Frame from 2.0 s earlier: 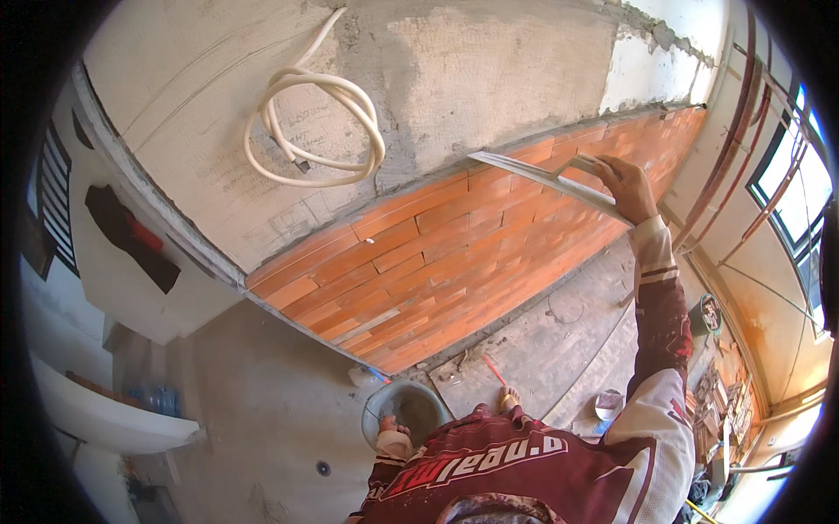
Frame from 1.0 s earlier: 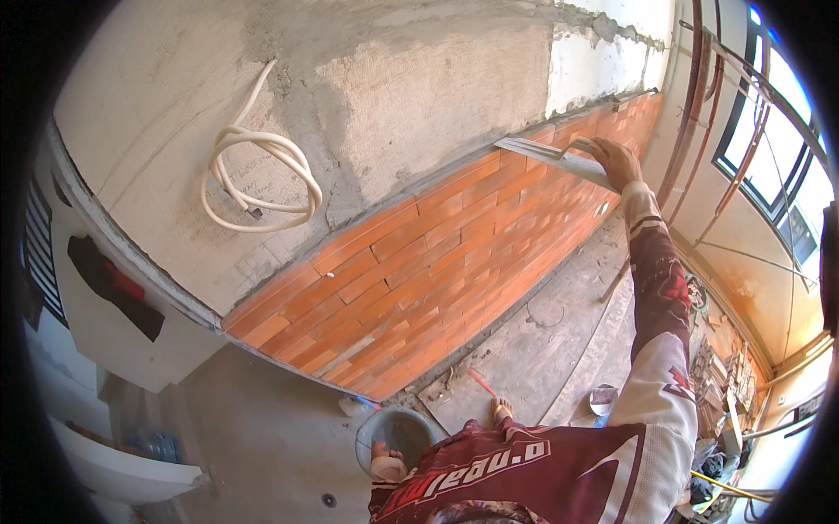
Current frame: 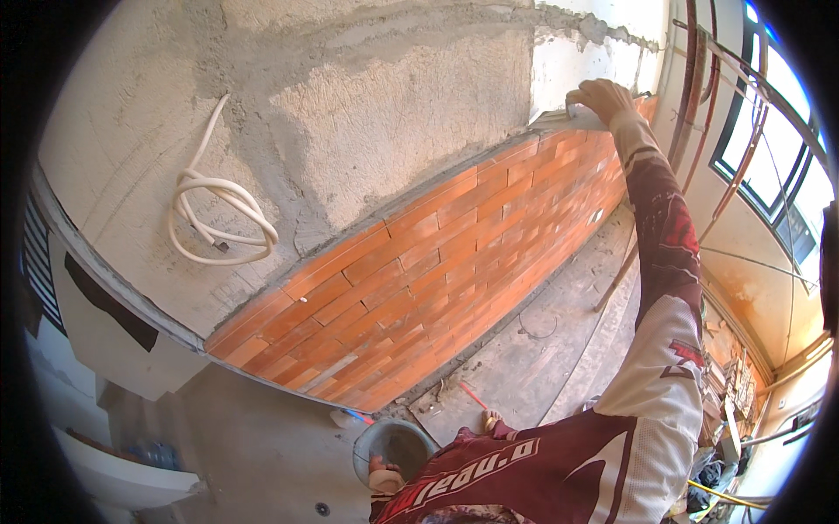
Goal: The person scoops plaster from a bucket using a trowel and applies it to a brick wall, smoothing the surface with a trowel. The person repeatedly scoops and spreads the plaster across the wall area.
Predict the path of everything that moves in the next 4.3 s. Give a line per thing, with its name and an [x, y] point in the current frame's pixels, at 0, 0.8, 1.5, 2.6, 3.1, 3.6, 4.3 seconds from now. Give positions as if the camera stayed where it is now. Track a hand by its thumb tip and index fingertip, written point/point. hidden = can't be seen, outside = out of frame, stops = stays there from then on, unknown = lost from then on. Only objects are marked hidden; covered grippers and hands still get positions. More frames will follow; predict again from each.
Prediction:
long flat plastering trowel: [566, 119] [547, 90] [572, 113] [556, 165] [516, 192] [426, 262] [367, 400]
gray plaster bucket: [395, 453] [393, 461] [392, 461] [387, 457] [378, 459] [366, 466] [351, 474]
left hand: [381, 457]/[385, 462] [377, 463]/[382, 468] [373, 465]/[387, 470] [367, 460]/[377, 463] [362, 458]/[368, 463] [353, 464]/[358, 469] [350, 470]/[354, 474]
right hand: [581, 101]/[585, 98] [540, 74]/[540, 73] [585, 97]/[587, 95] [566, 160]/[576, 155] [535, 190]/[546, 178] [439, 262]/[456, 240] [398, 407]/[401, 381]

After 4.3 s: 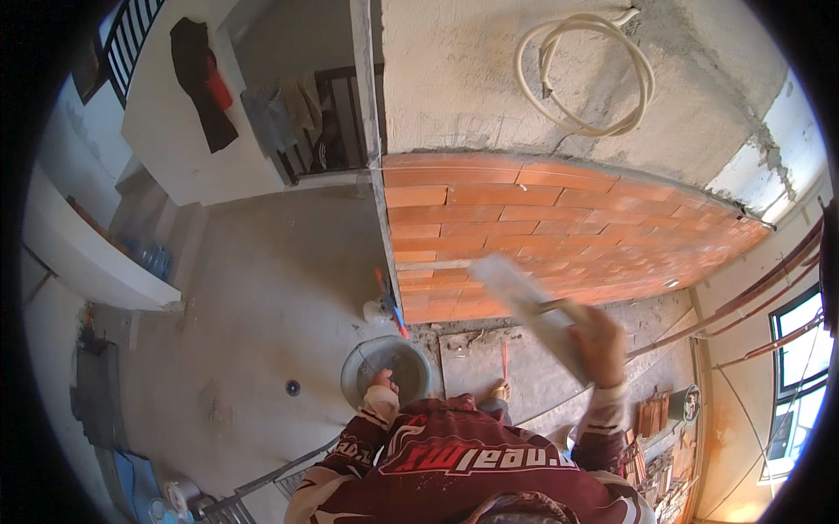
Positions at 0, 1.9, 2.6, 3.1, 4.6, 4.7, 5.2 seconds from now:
long flat plastering trowel: [535, 312] [460, 365] [501, 205] [491, 188] [603, 198] [611, 199] [626, 209]
right hand: [568, 332]/[581, 310] [491, 372]/[492, 355] [562, 206]/[557, 192] [545, 168]/[538, 171] [652, 187]/[642, 195] [661, 192]/[651, 198] [675, 209]/[666, 205]

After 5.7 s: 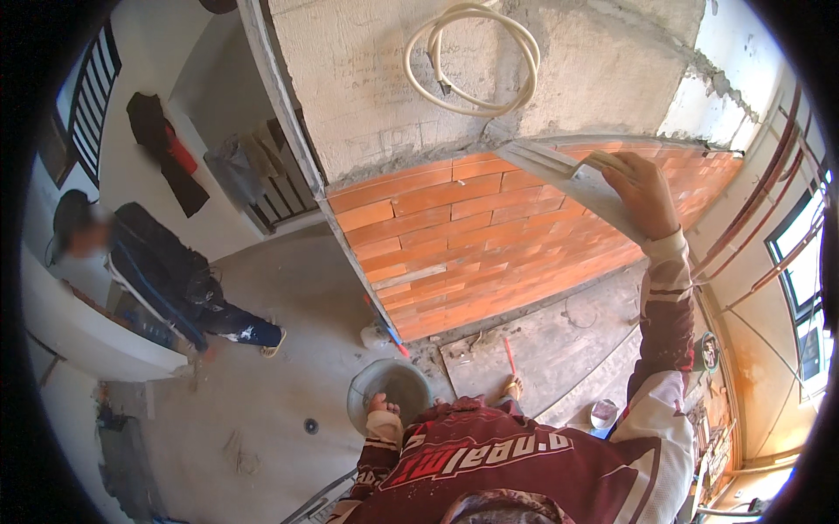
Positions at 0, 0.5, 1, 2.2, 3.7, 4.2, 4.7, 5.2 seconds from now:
long flat plastering trowel: [574, 182] [537, 188] [527, 185] [470, 194] [559, 174] [569, 163] [557, 171] [536, 162]
left hand: [380, 394]/[381, 399] [378, 396]/[380, 401] [378, 397]/[380, 400] [375, 402]/[379, 408] [395, 398]/[400, 402] [399, 401]/[398, 402] [386, 400]/[390, 402] [390, 396]/[394, 400]
right hand: [614, 173]/[605, 158] [574, 171]/[569, 160] [565, 163]/[567, 153] [515, 176]/[512, 160] [615, 172]/[598, 148] [609, 152]/[602, 143] [606, 160]/[600, 142] [581, 142]/[575, 131]

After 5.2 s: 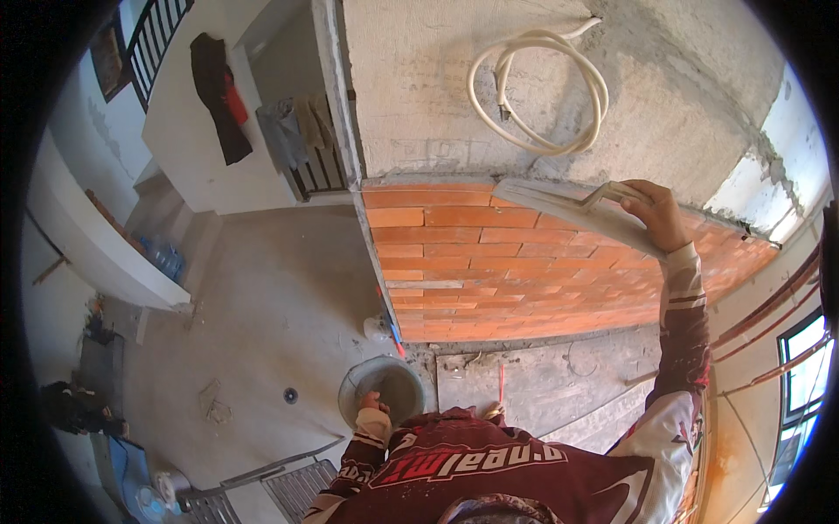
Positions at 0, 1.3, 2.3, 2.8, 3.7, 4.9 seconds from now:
long flat plastering trowel: [578, 211] [598, 212] [562, 215] [451, 219] [549, 242] [492, 228]
gray plaster bucket: [381, 394] [371, 403] [382, 398] [383, 397] [385, 394] [369, 408]
left hand: [374, 392]/[377, 397] [387, 400]/[382, 396] [374, 396]/[375, 400] [374, 397]/[377, 403] [394, 391]/[391, 387] [383, 398]/[377, 395]
right hand: [628, 203]/[625, 189] [633, 199]/[627, 193] [612, 206]/[606, 199] [496, 201]/[499, 189] [617, 259]/[598, 235] [548, 246]/[525, 240]

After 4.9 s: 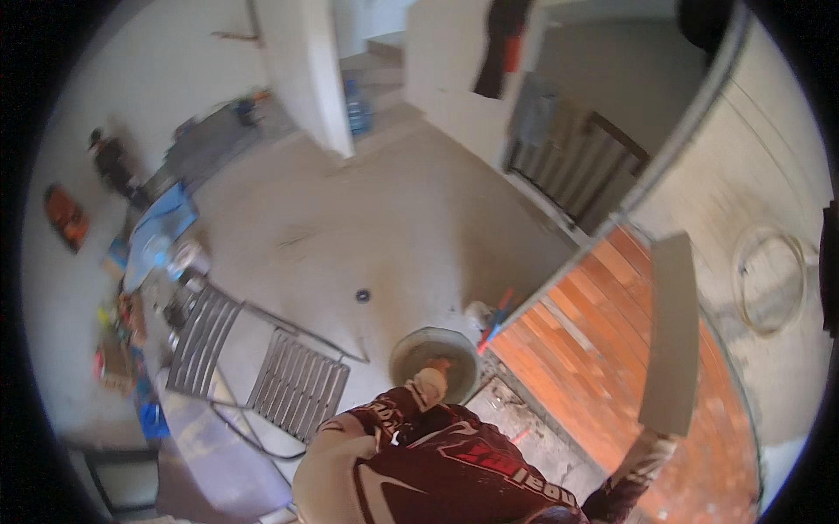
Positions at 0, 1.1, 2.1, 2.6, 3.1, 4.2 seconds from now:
long flat plastering trowel: [673, 335] [698, 358] [679, 313] [709, 362] [723, 400] [706, 392]
gray plaster bucket: [434, 365] [451, 368] [454, 369] [454, 369] [463, 370] [468, 374]
right hand: [692, 380]/[681, 363] [720, 394]/[715, 374] [713, 340]/[707, 323] [736, 389]/[731, 371] [745, 428]/[743, 412] [726, 433]/[731, 414]

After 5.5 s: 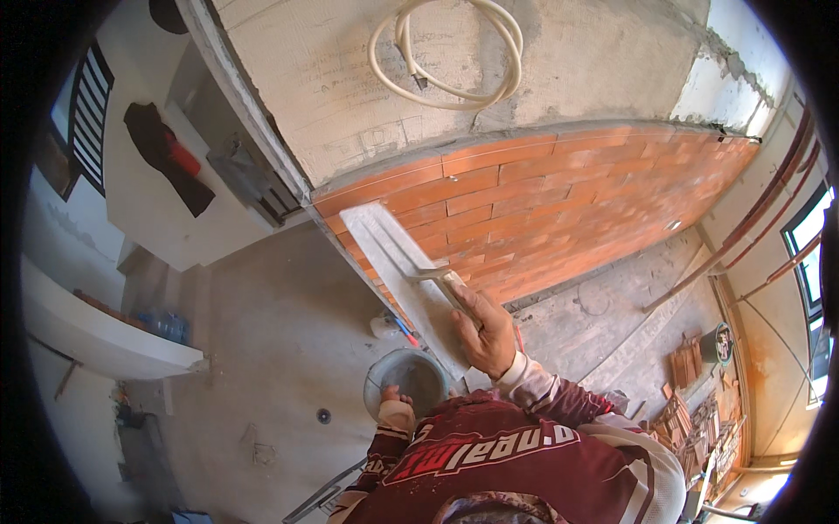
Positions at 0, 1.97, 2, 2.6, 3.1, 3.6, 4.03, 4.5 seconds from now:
long flat plastering trowel: [409, 283] [473, 192] [466, 199] [443, 198] [488, 205] [524, 196] [515, 208] [521, 188]
gray plaster bucket: [406, 386] [406, 391] [407, 390] [403, 400] [398, 405] [406, 395] [397, 394] [403, 391]
left hand: [392, 385]/[394, 391] [411, 389]/[405, 390] [411, 389]/[407, 389] [403, 385]/[405, 389] [398, 391]/[400, 394] [406, 381]/[408, 383] [394, 392]/[396, 393] [390, 390]/[393, 396]
right hand: [466, 313]/[465, 282] [529, 230]/[514, 211] [524, 232]/[510, 211] [494, 182]/[483, 158] [530, 185]/[518, 162] [587, 190]/[576, 167] [582, 196]/[572, 176] [579, 173]/[570, 152]

